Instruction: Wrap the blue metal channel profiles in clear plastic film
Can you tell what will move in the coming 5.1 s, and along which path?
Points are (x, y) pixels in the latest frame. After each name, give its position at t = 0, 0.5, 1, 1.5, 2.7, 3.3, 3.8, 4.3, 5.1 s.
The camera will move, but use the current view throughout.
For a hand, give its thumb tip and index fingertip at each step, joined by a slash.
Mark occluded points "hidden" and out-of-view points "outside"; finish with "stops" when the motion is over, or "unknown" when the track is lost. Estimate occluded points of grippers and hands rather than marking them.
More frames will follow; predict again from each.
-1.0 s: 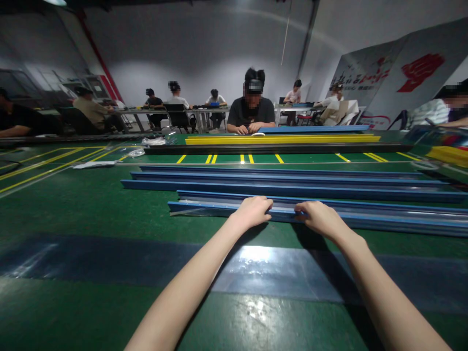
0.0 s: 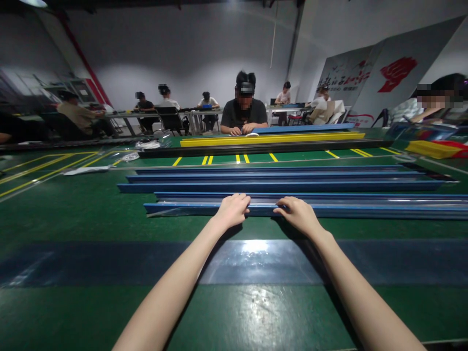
blue metal channel lined with clear film: (314, 209) (297, 208) (283, 204) (267, 204) (257, 204) (253, 198) (253, 192) (250, 187) (254, 187)
left hand: (246, 210)/(247, 208) (222, 210)/(224, 209) (243, 207)/(244, 204) (214, 204)/(217, 204) (240, 194)/(238, 200) (235, 190)/(235, 189) (232, 189)/(233, 186) (231, 186)/(232, 182) (229, 184)/(228, 183)
right hand: (276, 209)/(276, 208) (287, 208)/(290, 210) (257, 206)/(259, 205) (281, 204)/(284, 203) (272, 207)/(279, 194) (270, 197)/(271, 182) (264, 195)/(266, 183) (260, 192)/(265, 181) (259, 191)/(264, 179)

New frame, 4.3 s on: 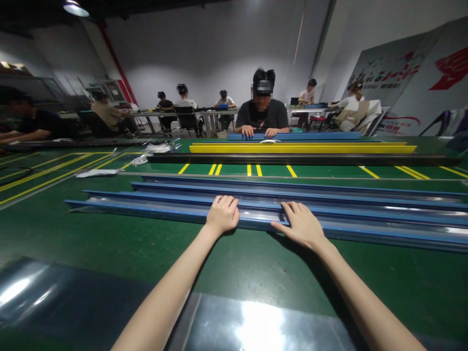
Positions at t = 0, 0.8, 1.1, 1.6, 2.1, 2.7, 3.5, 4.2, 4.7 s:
blue metal channel: (279, 196) (279, 196) (279, 196) (279, 196) (279, 196) (273, 198) (273, 180) (269, 209) (265, 232)
left hand: (237, 209)/(239, 203) (235, 205)/(234, 203) (234, 210)/(234, 206) (235, 213)/(235, 208) (245, 198)/(238, 200) (251, 196)/(249, 180) (254, 175)/(250, 160) (249, 225)/(238, 197) (244, 252)/(237, 222)
right hand: (273, 222)/(280, 205) (271, 220)/(279, 203) (273, 225)/(281, 207) (276, 231)/(280, 209) (286, 204)/(285, 204) (279, 196)/(281, 184) (285, 182)/(290, 164) (299, 231)/(301, 199) (290, 263)/(293, 228)

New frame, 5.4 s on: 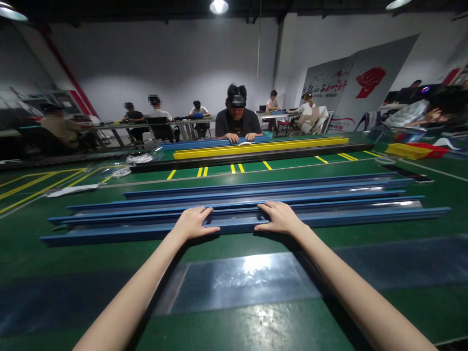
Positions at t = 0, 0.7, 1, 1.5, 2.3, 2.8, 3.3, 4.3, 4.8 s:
blue metal channel: (240, 223) (215, 225) (206, 225) (192, 229) (171, 230) (179, 231) (189, 226) (184, 228) (186, 229)
left hand: (218, 227)/(212, 210) (234, 214)/(234, 209) (260, 214)/(256, 210) (233, 214)/(230, 213) (266, 212)/(262, 208) (268, 213)/(261, 212) (265, 212)/(261, 211) (255, 211)/(249, 211) (265, 212)/(258, 211)
right hand: (256, 229)/(258, 207) (272, 225)/(275, 205) (259, 227)/(265, 206) (289, 224)/(288, 206) (271, 225)/(275, 207) (271, 224)/(276, 209) (276, 229)/(275, 208) (303, 222)/(305, 204) (293, 225)/(297, 205)

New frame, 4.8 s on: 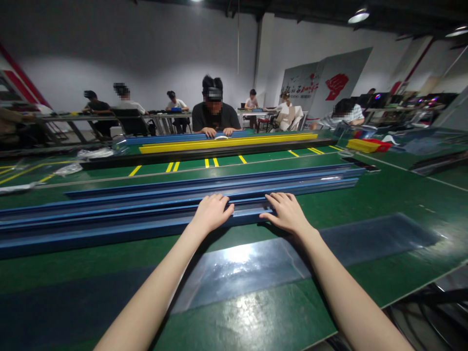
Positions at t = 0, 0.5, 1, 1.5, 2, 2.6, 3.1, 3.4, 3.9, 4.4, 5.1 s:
clear plastic film strip: (222, 276) (222, 276) (222, 276) (222, 276) (217, 271) (217, 238) (208, 221) (193, 218) (183, 217) (170, 220) (163, 217)
left hand: (232, 204)/(227, 204) (235, 209)/(228, 204) (234, 209)/(229, 203) (234, 209)/(230, 203) (234, 209)/(231, 203) (240, 211)/(237, 213) (229, 213)/(228, 216) (224, 206)/(226, 206) (232, 210)/(233, 203) (241, 220)/(240, 208) (235, 219)/(237, 207)
right hand: (260, 215)/(266, 196) (260, 216)/(266, 198) (259, 209)/(263, 201) (258, 255)/(261, 244) (258, 243)/(260, 243) (270, 201)/(267, 205) (282, 193)/(282, 189) (253, 211)/(250, 200) (251, 211)/(250, 200) (274, 204)/(271, 197) (265, 205)/(263, 197)

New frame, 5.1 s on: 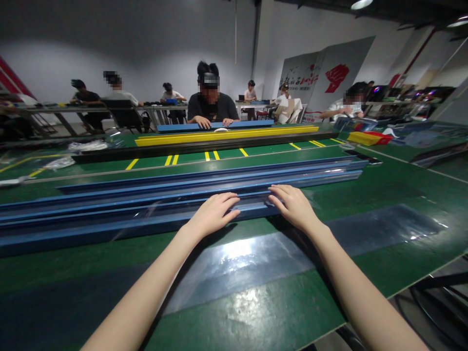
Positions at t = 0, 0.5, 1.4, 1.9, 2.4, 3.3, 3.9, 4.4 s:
clear plastic film strip: (165, 212) (164, 210) (162, 211) (162, 211) (162, 212) (160, 213) (156, 212) (154, 213)
left hand: (239, 212)/(241, 201) (237, 207)/(238, 199) (238, 205)/(234, 205) (234, 202)/(232, 198) (235, 205)/(232, 202) (240, 210)/(240, 201) (229, 197)/(221, 199) (237, 204)/(234, 199)
right hand: (269, 198)/(267, 191) (271, 199)/(268, 195) (273, 195)/(272, 193) (263, 203)/(260, 195) (269, 197)/(268, 191) (259, 206)/(256, 198) (267, 198)/(270, 197) (263, 201)/(261, 196)

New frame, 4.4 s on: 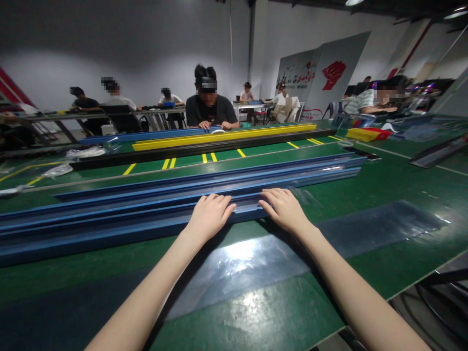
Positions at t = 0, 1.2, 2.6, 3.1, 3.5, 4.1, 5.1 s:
blue metal channel: (132, 229) (135, 228) (140, 224) stops
left hand: (234, 206)/(231, 201) (242, 217)/(237, 204) (258, 211)/(255, 200) (258, 211)/(257, 200) (258, 210)/(257, 202) (255, 210)/(261, 197) (256, 209)/(257, 203)
right hand: (260, 202)/(259, 197) (275, 190)/(273, 189) (286, 179)/(284, 190) (284, 188)/(289, 195) (286, 188)/(288, 192) (286, 188)/(288, 192) (285, 192)/(287, 197)

